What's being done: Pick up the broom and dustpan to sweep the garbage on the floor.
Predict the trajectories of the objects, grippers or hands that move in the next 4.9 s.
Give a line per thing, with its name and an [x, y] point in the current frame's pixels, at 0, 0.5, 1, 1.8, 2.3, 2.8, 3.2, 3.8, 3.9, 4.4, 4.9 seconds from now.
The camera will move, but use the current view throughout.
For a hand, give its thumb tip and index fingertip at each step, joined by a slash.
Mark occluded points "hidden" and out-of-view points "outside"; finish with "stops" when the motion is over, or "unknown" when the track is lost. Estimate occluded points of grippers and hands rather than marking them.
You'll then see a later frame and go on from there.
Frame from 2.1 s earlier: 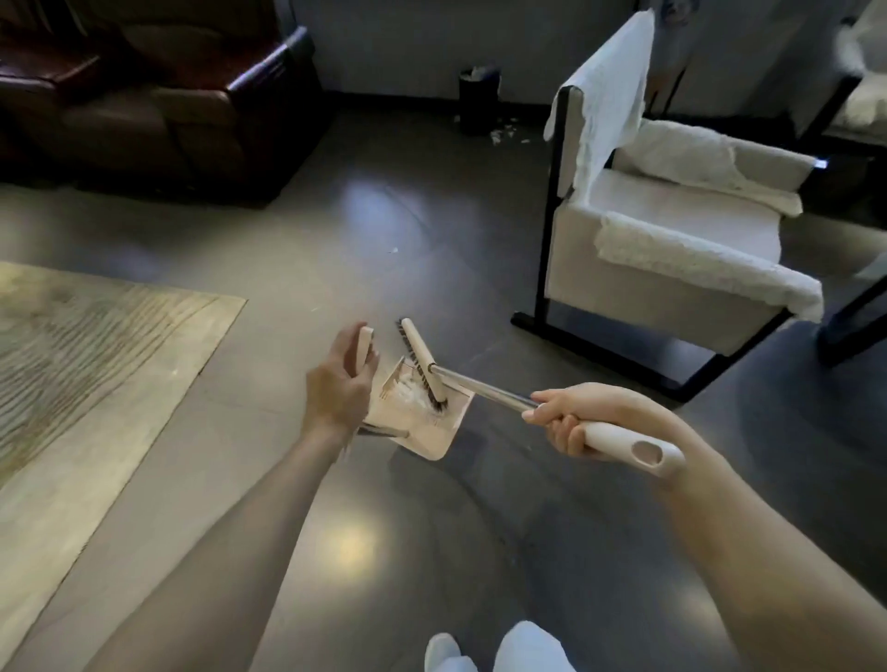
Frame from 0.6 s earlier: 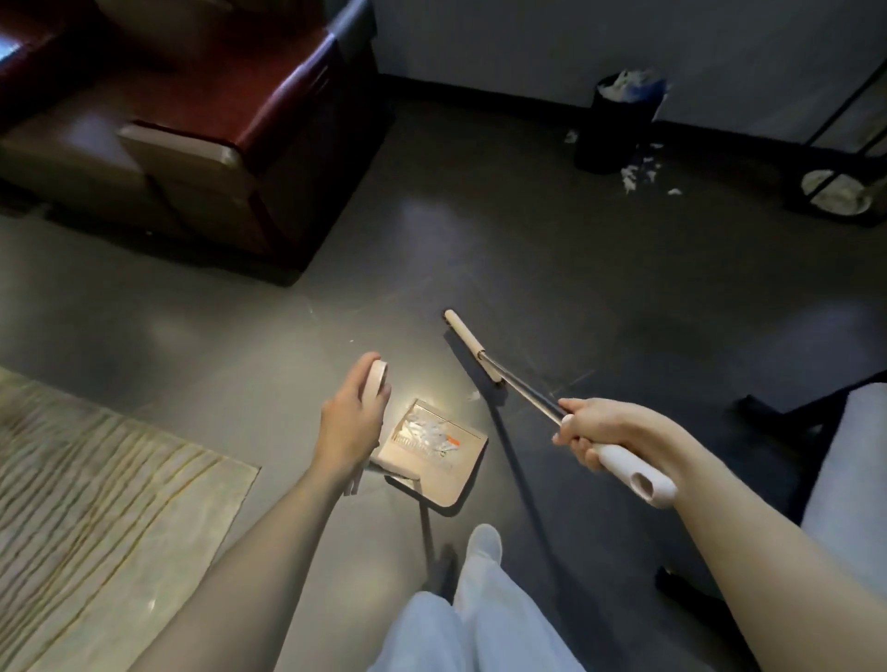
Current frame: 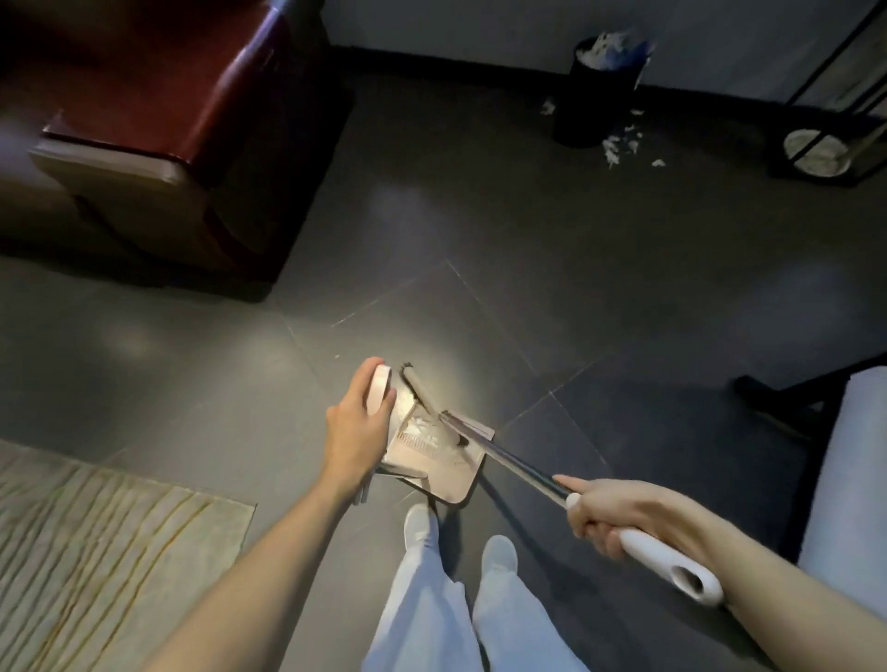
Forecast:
broom with metal shaft and white grip: [527, 472] [568, 302] [696, 121] outside outside outside outside outside outside outside outside
beige long-handled dustpan: [430, 454] [470, 307] [608, 91] outside outside outside outside stops
pile of white paper scraps: [622, 145] [622, 145] [622, 145] [622, 145] [622, 145] [622, 145] [622, 145] [711, 21] outside outside outside
left hand: [393, 387]/[393, 364] [443, 246]/[447, 221] [594, 48]/[596, 24] outside outside outside outside outside outside outside outside
right hand: [579, 526]/[548, 480] [609, 346]/[599, 315] [716, 141]/[714, 138] outside outside outside outside outside outside outside/[777, 3] outside

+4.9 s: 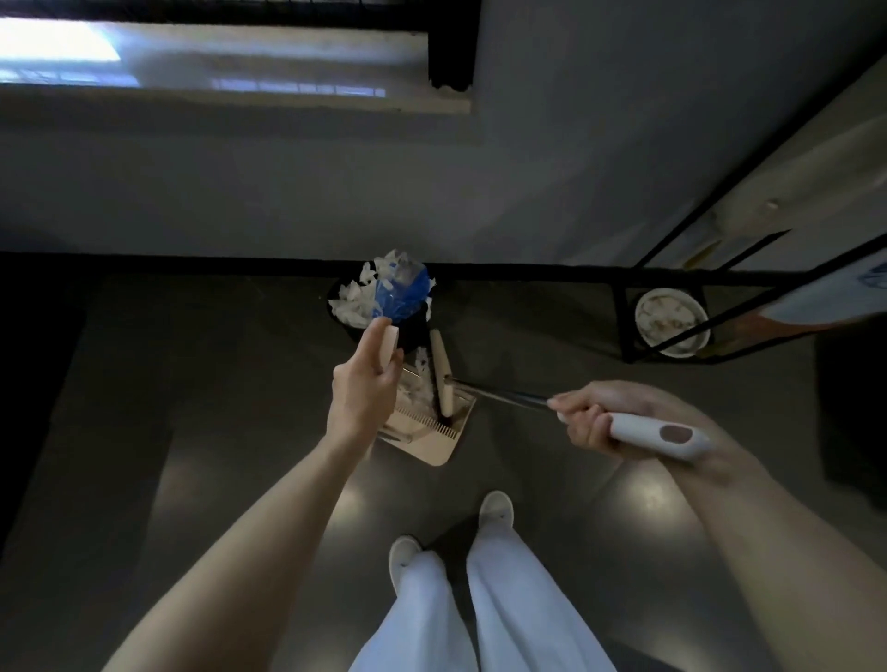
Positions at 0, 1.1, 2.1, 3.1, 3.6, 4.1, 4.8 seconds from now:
broom with metal shaft and white grip: [521, 399] [492, 466] [471, 462] [418, 441] [301, 513] [246, 429] [163, 327]
beige long-handled dustpan: [423, 421] [383, 475] [335, 507] [285, 521] [167, 538] [81, 472] [72, 339]
pile of white paper scraps: [421, 384] [386, 445] [341, 467] [299, 482] [195, 503] [126, 443] [116, 327]
left hand: [395, 350]/[395, 320] [348, 398]/[343, 368] [263, 439]/[255, 415] [190, 470]/[176, 446] [122, 454]/[111, 427] [33, 398]/[23, 369] [14, 261]/[9, 232]
right hand: [547, 408]/[560, 410] [528, 494]/[515, 461] [509, 497]/[490, 449] [457, 466]/[438, 428] [325, 564]/[324, 504] [259, 476]/[273, 415] [168, 367]/[164, 352]

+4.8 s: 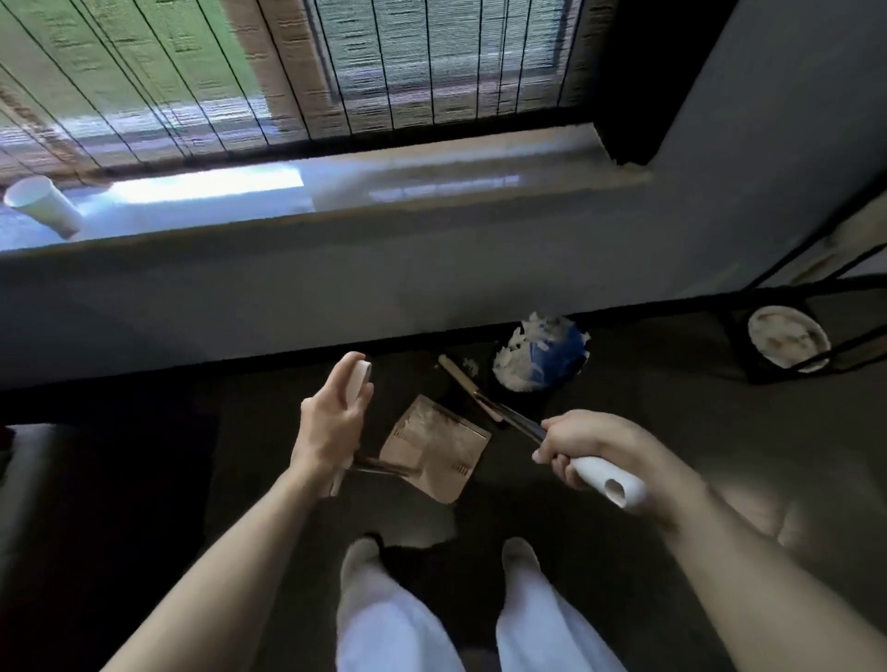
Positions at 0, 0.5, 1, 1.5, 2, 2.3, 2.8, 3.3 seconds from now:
broom with metal shaft and white grip: [521, 423] [430, 403] [385, 393] [400, 330] [388, 278] [366, 298] [374, 314] [342, 351]
beige long-handled dustpan: [432, 449] [322, 416] [313, 391] [304, 333] [282, 280] [288, 274] [263, 268] [260, 284]
pile of white paper scraps: [435, 430] [332, 403] [325, 381] [316, 325] [291, 274] [297, 268] [272, 263] [272, 278]
left hand: [367, 381]/[366, 355] [310, 350]/[313, 320] [308, 329]/[316, 304] [300, 271]/[313, 255] [283, 249]/[295, 245] [289, 237]/[299, 231] [280, 235]/[293, 221] [290, 239]/[297, 226]
right hand: [541, 462]/[532, 447] [430, 431]/[429, 427] [388, 407]/[389, 403] [394, 343]/[396, 336] [392, 285]/[393, 278] [363, 326]/[354, 315] [364, 332]/[380, 332] [328, 376]/[356, 366]

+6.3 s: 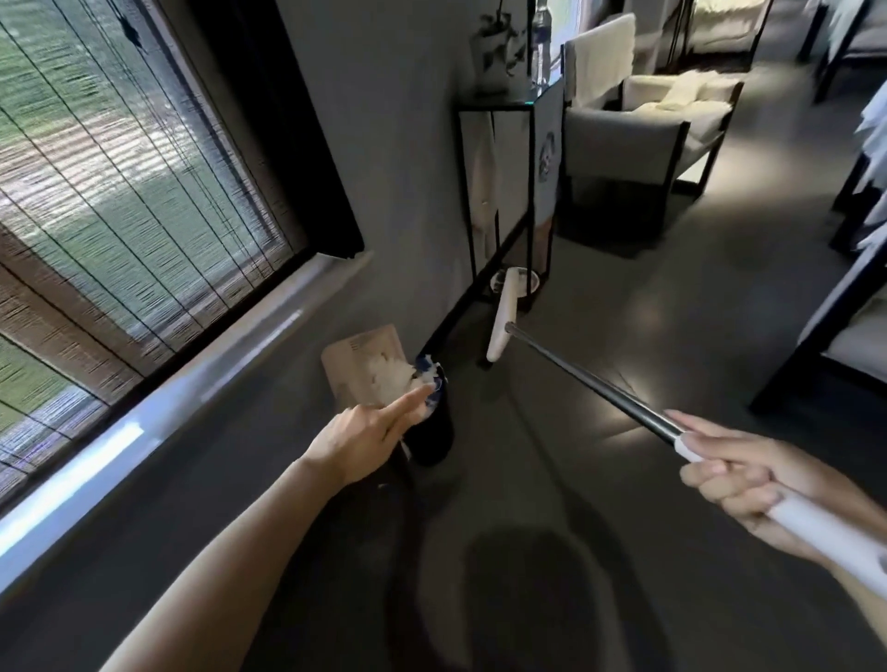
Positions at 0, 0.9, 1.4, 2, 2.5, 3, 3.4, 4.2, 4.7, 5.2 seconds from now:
broom with metal shaft and white grip: hidden [610, 438] [617, 448] [614, 484] [616, 500] [630, 538] [617, 504] [631, 477] [673, 437] [617, 402]
beige long-handled dustpan: hidden [419, 364] [416, 346] [428, 354] [404, 343] [432, 384] [418, 333] [424, 351] [530, 509] [544, 489]
pile of white paper scraps: hidden [412, 383] [403, 374] [418, 386] [417, 401] stops

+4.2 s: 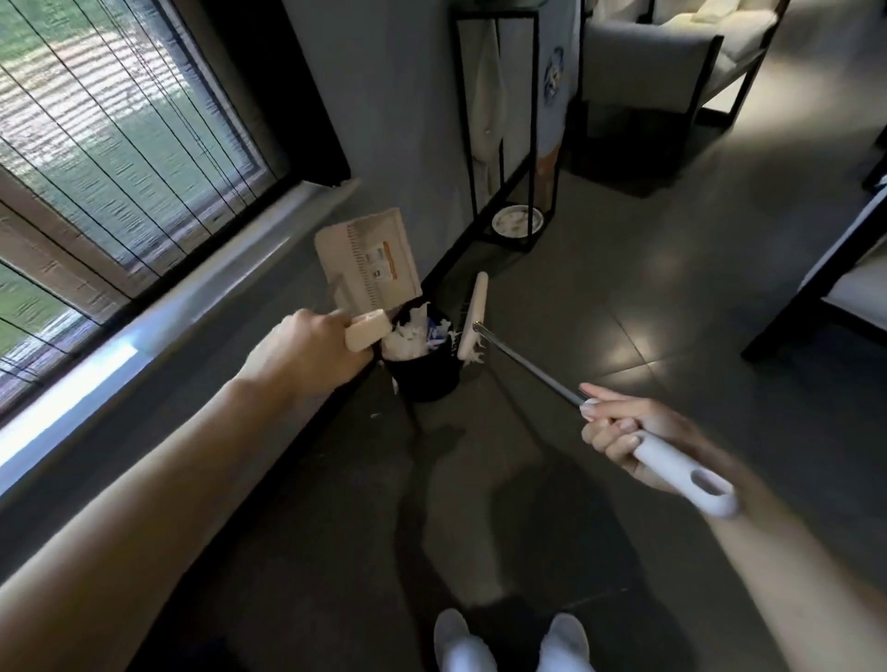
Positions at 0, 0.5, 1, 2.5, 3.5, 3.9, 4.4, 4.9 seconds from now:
broom with metal shaft and white grip: [561, 389] [604, 352] [575, 328] [516, 213] [573, 268] [561, 316] [421, 329] [344, 328]
beige long-handled dustpan: [367, 263] [442, 405] [492, 405] [499, 246] [522, 301] [505, 373] [400, 399] [313, 397]
left hand: [370, 341]/[351, 332] [310, 260]/[303, 196] [436, 339]/[429, 310] [469, 260]/[457, 246] [479, 284]/[463, 264] [458, 359]/[441, 339] [361, 393]/[345, 376] [270, 389]/[259, 367]
right hand: [583, 406]/[576, 387] [630, 366]/[619, 345] [596, 349]/[584, 330] [532, 209]/[522, 212] [597, 262]/[584, 260] [588, 302]/[560, 308] [440, 332]/[428, 334] [359, 335]/[355, 334]

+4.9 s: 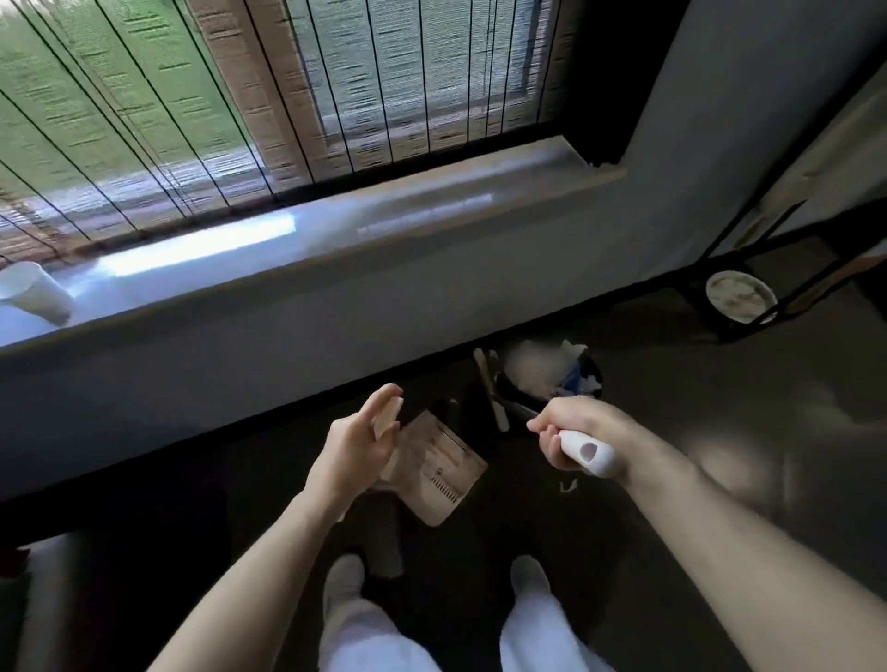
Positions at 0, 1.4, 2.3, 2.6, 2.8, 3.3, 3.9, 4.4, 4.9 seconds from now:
broom with metal shaft and white grip: [521, 412] [412, 327] [404, 356] [385, 385] [348, 415] [365, 419] [357, 500] [524, 598] [469, 548]
beige long-handled dustpan: [432, 468] [311, 317] [328, 317] [328, 322] [321, 331] [311, 332] [324, 360] [399, 444] [395, 441]
left hand: [393, 421]/[396, 386] [319, 289]/[328, 278] [340, 286]/[346, 272] [339, 284]/[348, 266] [339, 284]/[356, 271] [321, 282]/[338, 261] [353, 304]/[367, 286] [415, 375]/[426, 370] [408, 380]/[425, 365]
right hand: [533, 434]/[530, 431] [408, 343]/[424, 331] [402, 381]/[406, 366] [362, 427]/[364, 426] [323, 459]/[332, 445] [339, 453]/[378, 436] [315, 552]/[367, 537] [494, 647]/[532, 630] [444, 590]/[469, 566]

